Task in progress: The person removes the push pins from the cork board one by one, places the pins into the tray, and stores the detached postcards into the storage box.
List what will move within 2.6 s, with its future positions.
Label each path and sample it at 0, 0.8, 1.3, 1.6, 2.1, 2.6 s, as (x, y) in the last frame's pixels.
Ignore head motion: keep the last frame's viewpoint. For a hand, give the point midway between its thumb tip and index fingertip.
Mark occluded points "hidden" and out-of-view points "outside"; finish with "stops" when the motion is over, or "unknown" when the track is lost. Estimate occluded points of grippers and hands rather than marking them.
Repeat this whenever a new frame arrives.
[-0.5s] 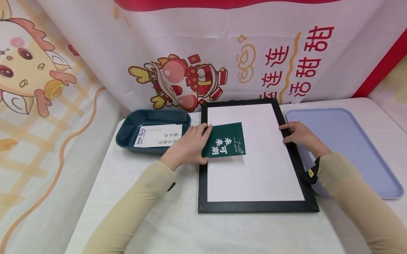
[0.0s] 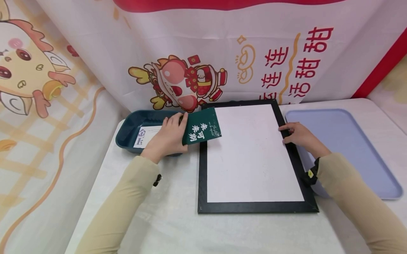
dark green postcard with white characters: (199, 126) (167, 124) (164, 127) (164, 131) (165, 133) hidden
left hand: (186, 130) (154, 127) (151, 130) (151, 132) (153, 133) unknown

